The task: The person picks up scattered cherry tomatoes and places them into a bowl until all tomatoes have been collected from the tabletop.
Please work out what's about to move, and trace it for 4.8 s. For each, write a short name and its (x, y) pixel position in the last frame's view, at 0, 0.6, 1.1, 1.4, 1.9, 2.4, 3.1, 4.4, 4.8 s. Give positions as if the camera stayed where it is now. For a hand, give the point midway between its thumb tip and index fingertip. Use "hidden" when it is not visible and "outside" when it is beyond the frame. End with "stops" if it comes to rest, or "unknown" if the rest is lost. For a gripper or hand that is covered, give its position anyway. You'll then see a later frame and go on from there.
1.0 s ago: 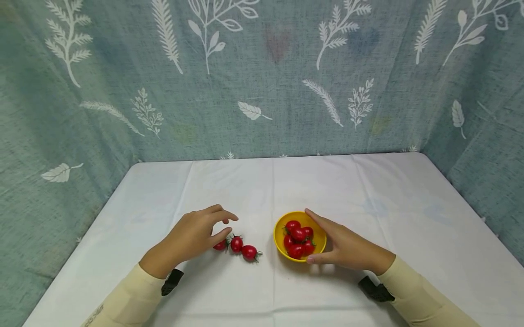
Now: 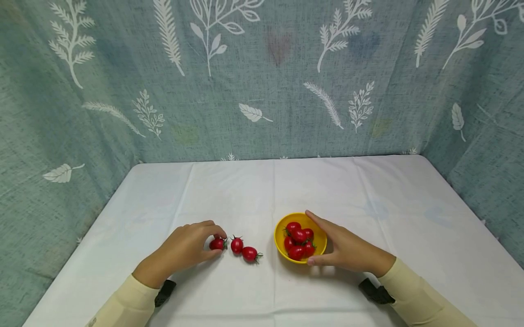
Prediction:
red cherry tomato: (218, 244) (223, 238) (241, 235) (254, 234) (272, 230) (286, 234) stops
left hand: (212, 246) (218, 240) (237, 237) (249, 235) (269, 232) (282, 236) (281, 238) (232, 240) (228, 246)

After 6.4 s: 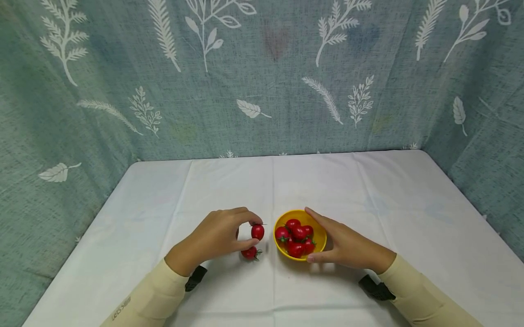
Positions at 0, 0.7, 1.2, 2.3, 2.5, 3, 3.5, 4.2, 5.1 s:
red cherry tomato: (258, 232) (300, 232) (311, 236) (317, 240) stops
red cherry tomato: (249, 253) (249, 253) (249, 253) (249, 253) (249, 253) (249, 253) (250, 250) (267, 237) (294, 239)
left hand: (249, 234) (292, 234) (301, 237) (251, 240) (243, 248) (240, 252) (241, 252) (257, 240) (284, 240)

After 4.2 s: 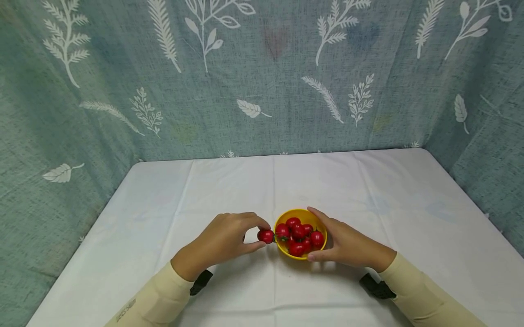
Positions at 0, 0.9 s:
red cherry tomato: (266, 236) (293, 238)
left hand: (257, 239) (284, 239)

